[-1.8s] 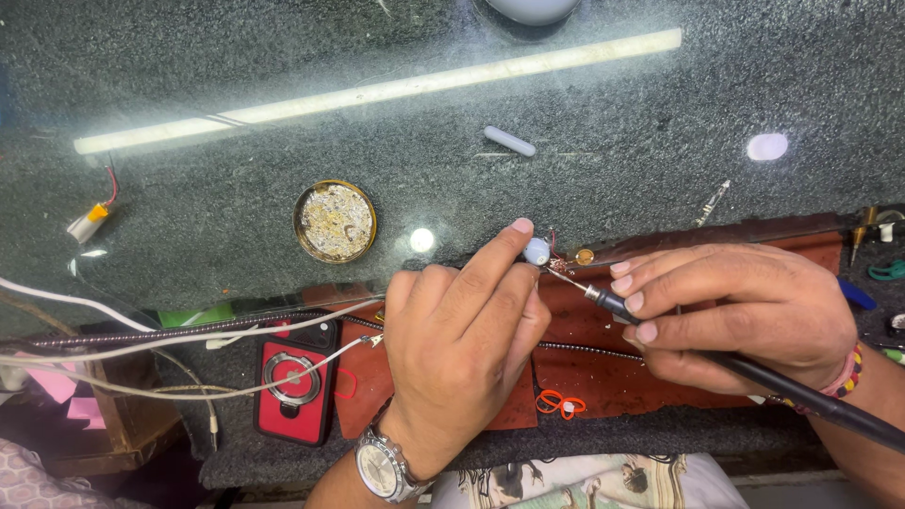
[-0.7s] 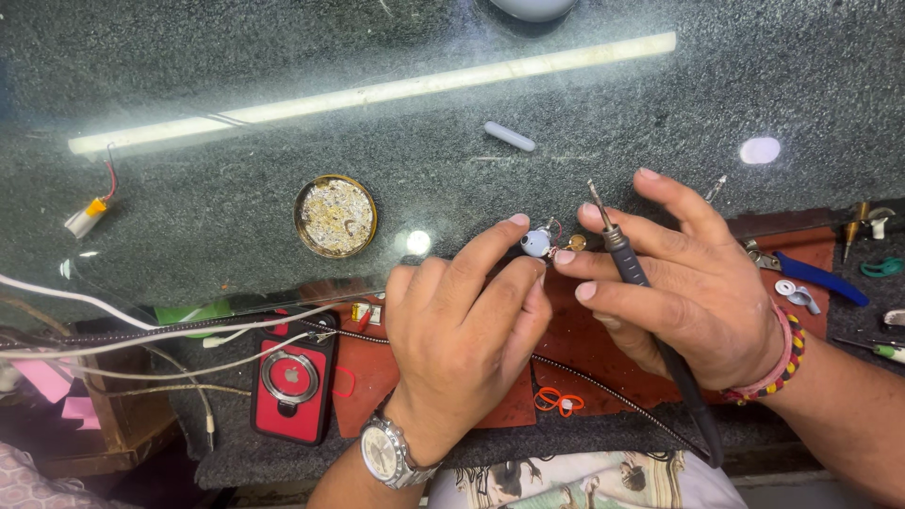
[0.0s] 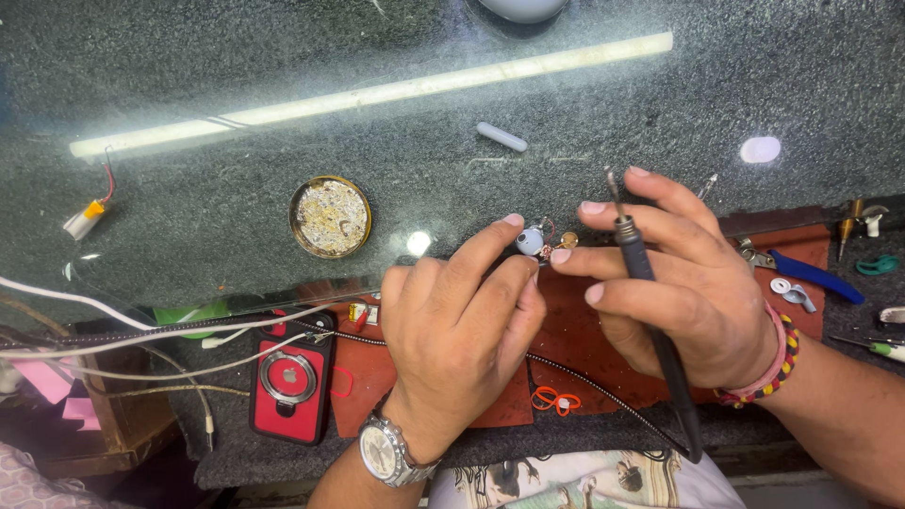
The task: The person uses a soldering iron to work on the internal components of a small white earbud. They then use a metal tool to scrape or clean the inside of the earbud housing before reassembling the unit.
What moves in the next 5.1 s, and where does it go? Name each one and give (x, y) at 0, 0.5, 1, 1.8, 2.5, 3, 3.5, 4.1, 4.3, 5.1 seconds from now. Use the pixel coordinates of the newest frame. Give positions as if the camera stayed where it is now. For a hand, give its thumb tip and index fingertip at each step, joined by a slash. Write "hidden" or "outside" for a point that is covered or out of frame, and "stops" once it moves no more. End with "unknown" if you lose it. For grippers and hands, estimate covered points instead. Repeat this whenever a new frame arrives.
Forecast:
black soldering iron: (653, 308) (659, 310) (669, 315) (715, 352) (712, 351) (712, 351) (715, 351) (712, 351) (712, 351) (725, 341)
right hand: (591, 284)/(604, 286) (596, 283)/(612, 283) (599, 296)/(614, 288) (631, 337)/(646, 318) (629, 346)/(635, 322) (626, 347)/(635, 323) (626, 342)/(641, 322) (622, 335)/(634, 320) (620, 332)/(637, 320) (658, 327)/(678, 315)

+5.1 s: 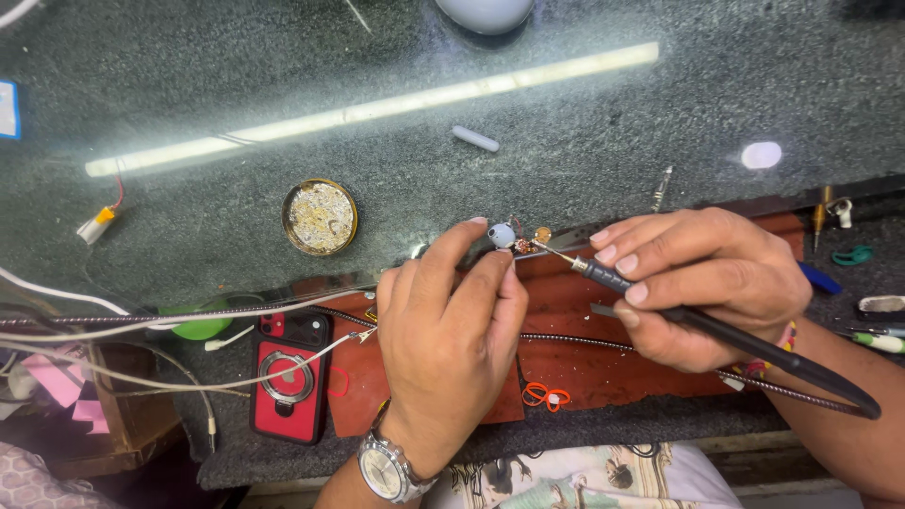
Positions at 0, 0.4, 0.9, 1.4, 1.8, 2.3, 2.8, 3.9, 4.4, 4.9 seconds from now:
black soldering iron: (682, 311) (702, 318) (682, 397) outside outside outside outside hidden hidden hidden
earbud head with wired circuit board and battery: (511, 238) (536, 252) (536, 252) (536, 252) (536, 252) (536, 252) (536, 252) (536, 252) (536, 266) (553, 279)
left hand: (511, 277)/(503, 252) (512, 287)/(506, 265) (558, 398)/(580, 394) (537, 504)/(549, 489) outside outside outside outside (528, 309)/(537, 275) (543, 319)/(542, 307)
right hand: (622, 302)/(638, 289) (642, 304)/(662, 293) (619, 376)/(649, 381) (580, 499)/(593, 500) (656, 390)/(681, 388) (720, 326)/(777, 302) (719, 349)/(756, 329) (694, 394)/(706, 374) (711, 413)/(717, 411) (636, 334)/(644, 323)

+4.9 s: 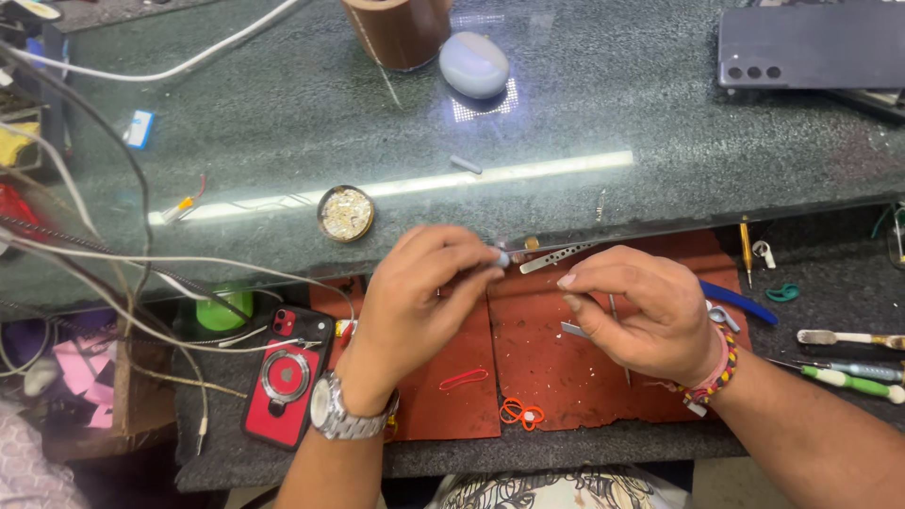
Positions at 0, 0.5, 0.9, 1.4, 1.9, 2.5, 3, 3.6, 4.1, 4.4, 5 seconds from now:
earbud head with wired circuit board and battery: (508, 256) (555, 349) (558, 356) (554, 346) (551, 341) (543, 343) (546, 334) (549, 325) stops
left hand: (493, 275)/(490, 258) (533, 358)/(546, 326) (538, 366)/(558, 334) (540, 358)/(549, 321) (537, 348)/(540, 313) (529, 349)/(528, 296) (532, 340)/(526, 292) (538, 346)/(538, 308) (541, 347)/(543, 312) (542, 347)/(544, 312) (535, 339)/(541, 309)
right hand: (575, 303)/(576, 284) (573, 352)/(573, 311) (575, 354)/(575, 320) (574, 351)/(578, 331) (572, 343)/(577, 326) (570, 352)/(578, 326) (571, 342)/(566, 325) (570, 343)/(567, 328) (571, 345)/(568, 332) (572, 343)/(567, 329) (578, 343)/(571, 320)

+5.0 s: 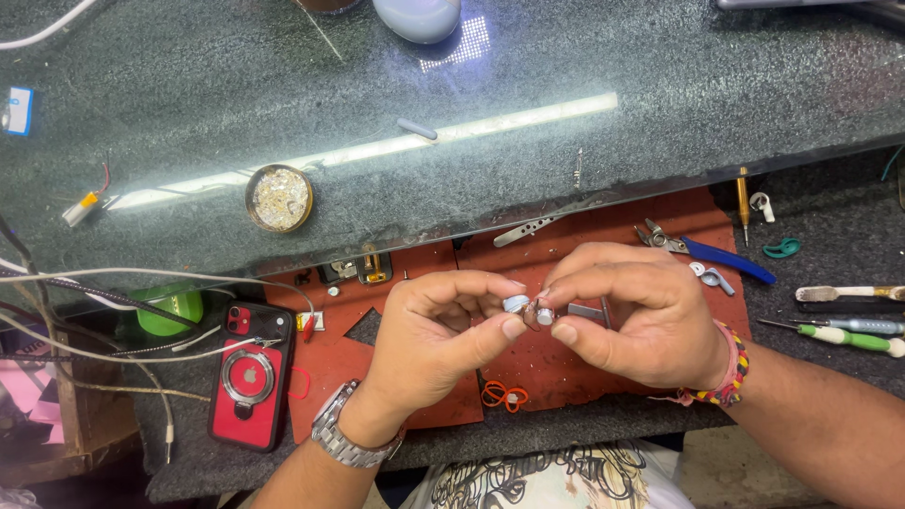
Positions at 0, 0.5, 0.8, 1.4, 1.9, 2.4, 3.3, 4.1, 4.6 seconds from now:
earbud head with wired circuit board and battery: (527, 308) (523, 305) (532, 307) (538, 309) (550, 320) (652, 268) (703, 185) hidden hidden
left hand: (511, 326)/(517, 291) (507, 314)/(519, 299) (508, 310)/(527, 303) (519, 312)/(532, 306) (524, 318)/(544, 328) (508, 297)/(516, 278) (444, 268)/(438, 256) (406, 271)/(424, 248) (584, 344)/(603, 321)
right hand: (559, 329)/(550, 304) (564, 329)/(555, 284) (556, 331)/(560, 258) (542, 342)/(558, 325) (552, 345)/(547, 268) (646, 283)/(655, 241) (704, 204)/(725, 180) (894, 105)/(897, 93) outside

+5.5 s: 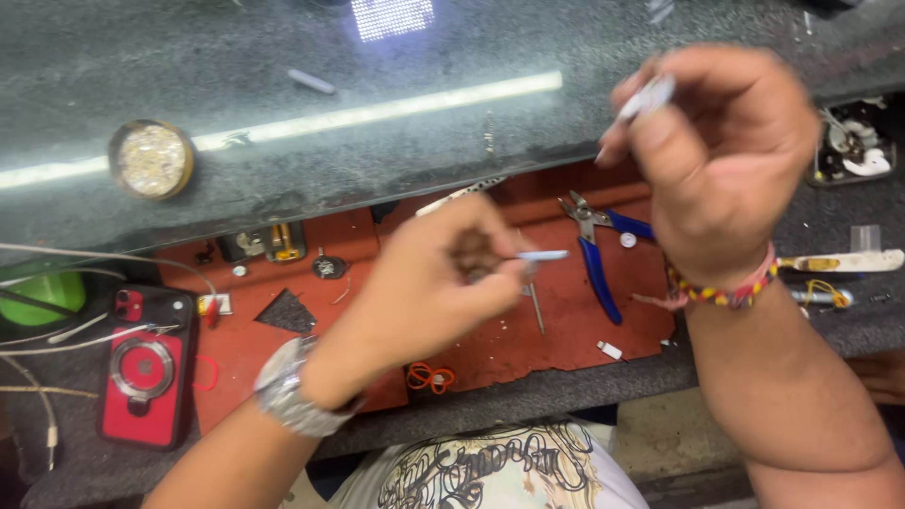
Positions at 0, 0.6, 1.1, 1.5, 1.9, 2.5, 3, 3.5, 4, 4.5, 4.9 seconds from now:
earbud head with wired circuit board and battery: (646, 99) (465, 248) (465, 237) (468, 255) (459, 269) (466, 267) (470, 266) (477, 246) (476, 239) stops
pale earbud housing with stem: (537, 257) (427, 259) (416, 263) (400, 275) (391, 286) (415, 290) (416, 275) (401, 251) (394, 247) (401, 251) (393, 257)
left hand: (517, 271)/(516, 253) (407, 259)/(429, 246) (410, 276)/(439, 242) (388, 267)/(421, 259) (378, 268)/(404, 259) (392, 287)/(430, 271) (409, 297)/(410, 263) (414, 282)/(384, 233) (405, 265)/(368, 223) (390, 272)/(411, 222) (389, 273)/(396, 238)
right hand: (657, 111)/(665, 90) (482, 261)/(464, 232) (485, 238)/(461, 231) (479, 270)/(473, 227) (466, 281)/(461, 256) (477, 290)/(464, 275) (476, 295)/(461, 284) (477, 273)/(470, 261) (472, 254)/(469, 243) (475, 252)/(484, 228) (472, 256)/(479, 228)

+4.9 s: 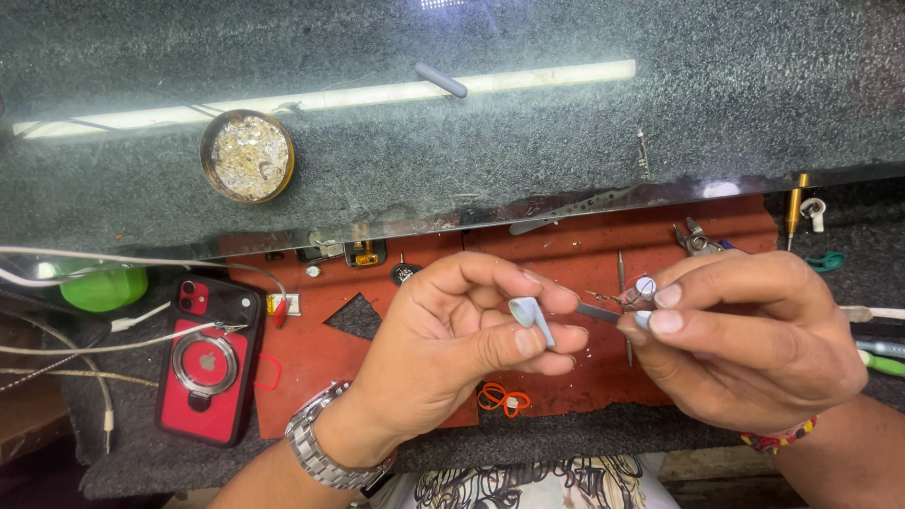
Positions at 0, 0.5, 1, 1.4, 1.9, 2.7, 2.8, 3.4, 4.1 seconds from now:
earbud head with wired circuit board and battery: (642, 307) (640, 310) (647, 324) (636, 331) (642, 342) (637, 306) (637, 306) (641, 301) (620, 311)
pale earbud housing with stem: (529, 314) (554, 336) (542, 336) (551, 330) (550, 322) (568, 311) (567, 309) (565, 304) (558, 309)
left hand: (524, 331)/(531, 290) (539, 363)/(542, 317) (533, 353)/(533, 314) (539, 353)/(543, 306) (538, 347)/(541, 299) (551, 349)/(541, 306) (550, 350)/(539, 303) (544, 345)/(533, 294) (538, 344)/(530, 298)
right hand: (619, 321)/(660, 308) (620, 324)/(660, 311) (625, 343)/(663, 335) (624, 354)/(660, 331) (629, 363)/(668, 338) (626, 320)/(657, 287) (624, 318)/(660, 285) (628, 320)/(667, 281) (609, 328)/(643, 292)

